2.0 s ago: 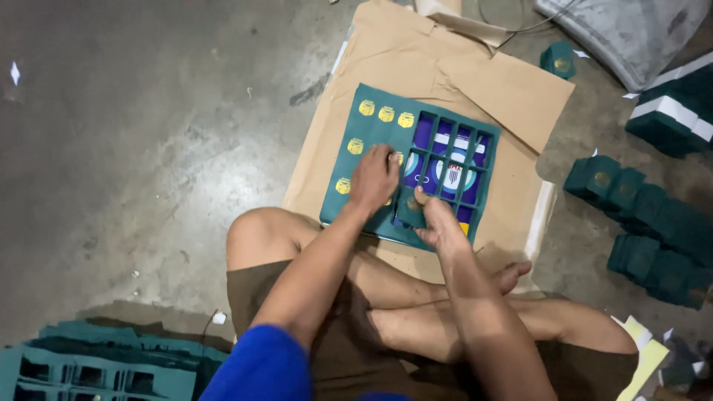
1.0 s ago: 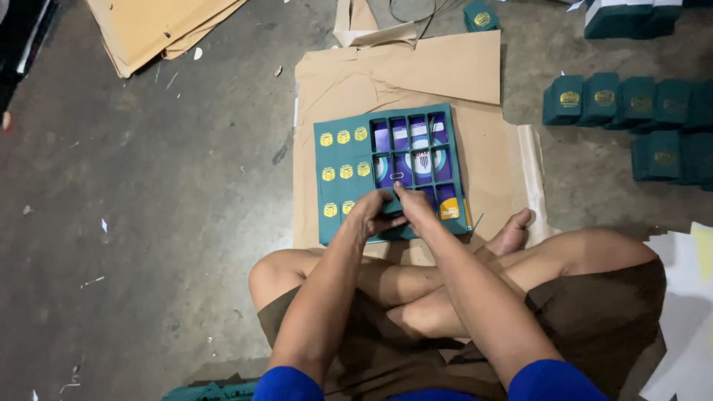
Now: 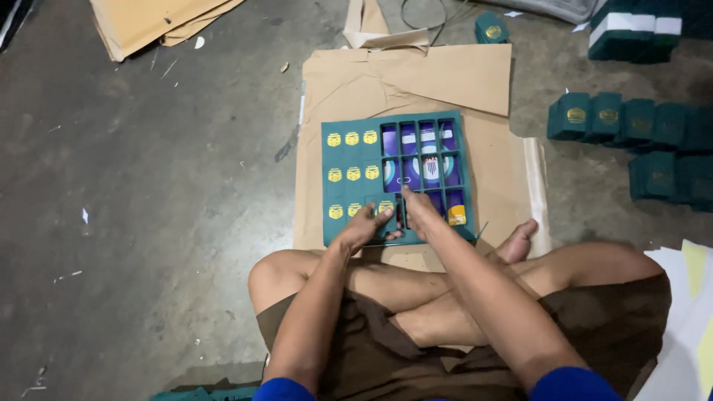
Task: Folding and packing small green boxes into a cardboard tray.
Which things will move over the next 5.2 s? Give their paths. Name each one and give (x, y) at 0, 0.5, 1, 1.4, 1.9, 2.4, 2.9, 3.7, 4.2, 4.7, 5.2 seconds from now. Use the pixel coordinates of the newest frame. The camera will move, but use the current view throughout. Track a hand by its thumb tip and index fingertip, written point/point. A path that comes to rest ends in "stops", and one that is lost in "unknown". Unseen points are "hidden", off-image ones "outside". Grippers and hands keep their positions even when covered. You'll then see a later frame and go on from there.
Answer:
stack of green tags: (385, 214) (386, 222) (387, 183) (374, 169) (376, 171) (380, 175) (382, 174) (382, 179) (381, 157) (373, 173) (380, 176)
left hand: (391, 208)/(391, 211) (391, 215)/(395, 210) (374, 169)/(374, 172) (360, 158)/(365, 159) (360, 157)/(371, 159) (363, 161)/(376, 169) (365, 162)/(368, 177) (366, 165)/(372, 172) (364, 152)/(362, 139) (362, 159)/(372, 169) (359, 161)/(377, 175)
right hand: (404, 186)/(394, 202) (395, 205)/(395, 181) (395, 175)/(395, 164) (375, 165)/(372, 146) (390, 163)/(386, 160) (389, 165)/(395, 178) (402, 158)/(395, 170) (402, 160)/(389, 170) (401, 163)/(394, 160) (372, 179)/(370, 159) (395, 170)/(392, 167)

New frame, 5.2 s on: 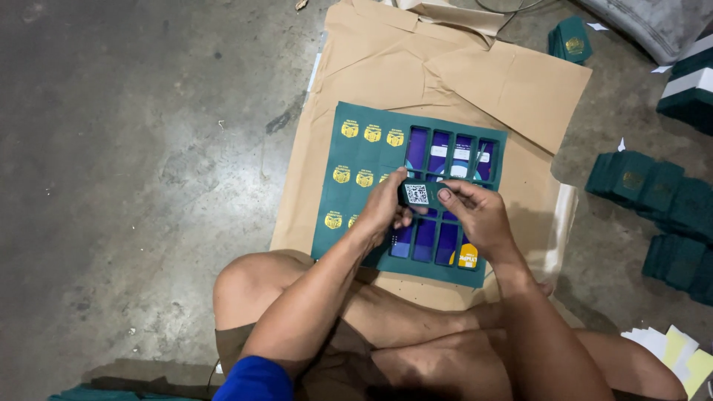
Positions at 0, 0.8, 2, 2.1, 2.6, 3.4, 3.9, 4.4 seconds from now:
left hand: (400, 169)/(415, 189) (408, 173)/(416, 196) (403, 169)/(415, 183) (403, 168)/(415, 185) (406, 170)/(426, 190) (408, 169)/(431, 194) (408, 173)/(428, 194) (408, 173)/(421, 179)
right hand: (443, 195)/(438, 186) (451, 189)/(443, 185) (441, 196)/(434, 184) (445, 193)/(438, 184) (456, 183)/(442, 179) (455, 186)/(439, 179) (457, 185)/(444, 178) (441, 189)/(453, 162)

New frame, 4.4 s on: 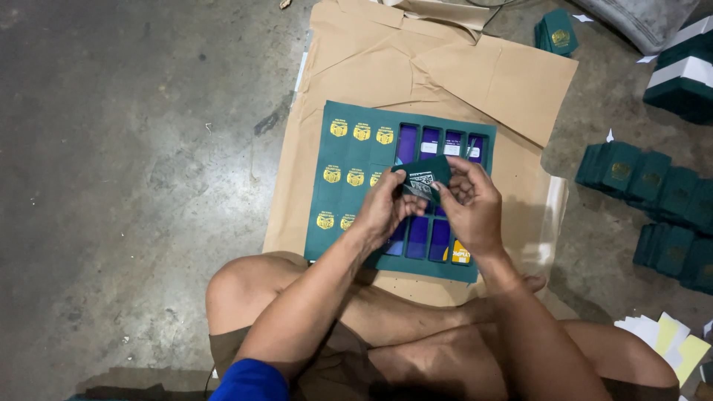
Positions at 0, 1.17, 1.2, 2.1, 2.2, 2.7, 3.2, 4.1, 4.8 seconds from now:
stack of green tags: (420, 180) (420, 201) (423, 207) (494, 302) (494, 308) (505, 314) (494, 316) (422, 254) (425, 259)
single green QR tag: hidden (489, 223) (496, 232) (667, 395) (673, 398) outside outside stops
single green QR tag: (559, 36) (559, 36) (559, 36) (559, 36) (559, 36) (559, 36) (559, 36) (559, 36) (575, 37)
left hand: (402, 172)/(415, 177) (395, 205)/(418, 205) (397, 211)/(421, 211) (469, 301)/(490, 305) (471, 306)/(495, 308) (484, 311)/(506, 315) (473, 316)/(495, 315) (399, 237)/(417, 258) (401, 241)/(423, 241)
right hand: (436, 187)/(447, 160) (512, 227)/(517, 214) (520, 235)/(525, 222) outside/(676, 393) outside/(684, 400) outside outside (619, 97)/(621, 98) (564, 45)/(591, 41)

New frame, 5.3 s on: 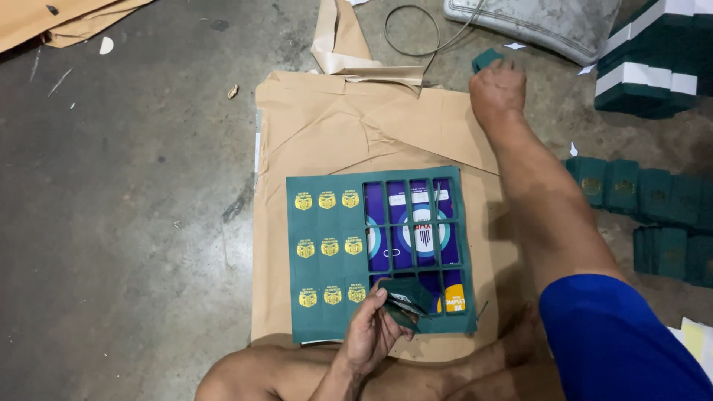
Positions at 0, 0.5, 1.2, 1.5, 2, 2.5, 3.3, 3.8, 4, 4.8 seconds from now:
stack of green tags: (407, 301) (404, 298) (398, 288) (395, 294) (406, 302) (399, 295) (376, 303) (387, 297) (390, 292) (392, 307)
single green QR tag: (490, 63) (487, 62) (530, 106) (512, 219) (425, 282) hidden hidden hidden hidden hidden
left hand: (380, 287)/(400, 282) (378, 286)/(397, 275) (377, 280)/(387, 282) (376, 283)/(394, 287) (377, 286)/(395, 293) (375, 276)/(389, 278) (357, 276)/(362, 265) (360, 276)/(389, 286) (360, 277)/(390, 287) (369, 280)/(397, 299)
right hand: (487, 86)/(490, 81) (491, 84)/(492, 78) (546, 136)/(559, 110) (535, 251)/(544, 226) (450, 291)/(443, 272) (405, 323)/(401, 277) (389, 316)/(381, 278) (402, 298)/(399, 290) (410, 283)/(407, 289) (421, 277)/(415, 287)

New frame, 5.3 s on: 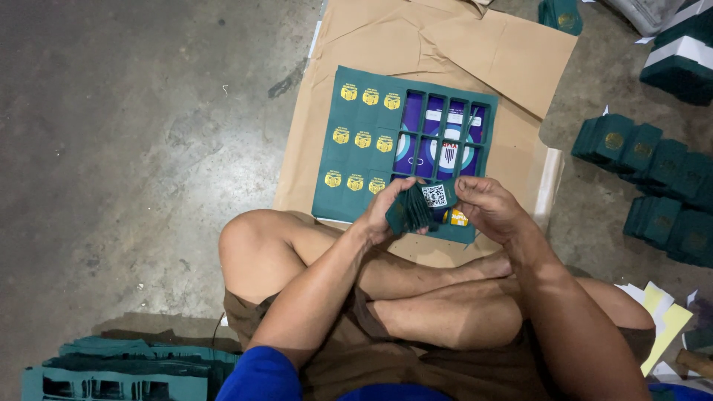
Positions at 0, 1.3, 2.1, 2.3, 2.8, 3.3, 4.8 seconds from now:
stack of green tags: (419, 206) (426, 204) (452, 210) (449, 211) (585, 193) (710, 239) (692, 227)
left hand: (409, 177)/(426, 188) (421, 181)/(425, 182) (460, 237)/(466, 188) (461, 244)/(467, 200) (460, 253)/(459, 186) (460, 241)/(465, 188) (420, 206)/(423, 182)
right hand: (461, 180)/(447, 192) (420, 220)/(431, 211) (442, 215)/(454, 217) (441, 225)/(449, 215) (574, 218)/(591, 219) (677, 238)/(708, 242) (668, 232)/(695, 228)

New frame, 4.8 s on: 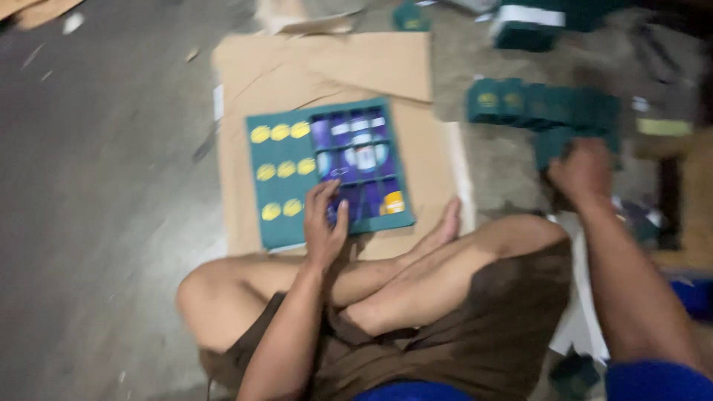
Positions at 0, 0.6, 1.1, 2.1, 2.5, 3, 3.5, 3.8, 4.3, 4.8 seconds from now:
stack of green tags: (301, 133) (301, 133) (301, 133) (309, 117) (314, 120) (315, 121) (316, 124) (315, 122) (304, 117) (306, 117)
left hand: (342, 203)/(336, 182) (251, 125)/(243, 112) (251, 114)/(244, 111) (283, 132)/(272, 108) (285, 133)/(273, 109) (285, 130)/(277, 113) (281, 126)/(276, 115) (285, 119)/(282, 118) (304, 116)/(290, 128) (304, 121)/(290, 123)
right hand: (554, 162)/(571, 152) (340, 121)/(337, 109) (309, 113)/(310, 113) (312, 120)/(309, 118) (315, 115)/(318, 120) (315, 95)/(313, 110) (316, 97)/(309, 105) (313, 98)/(310, 106) (311, 99)/(311, 109) (309, 98)/(304, 107)

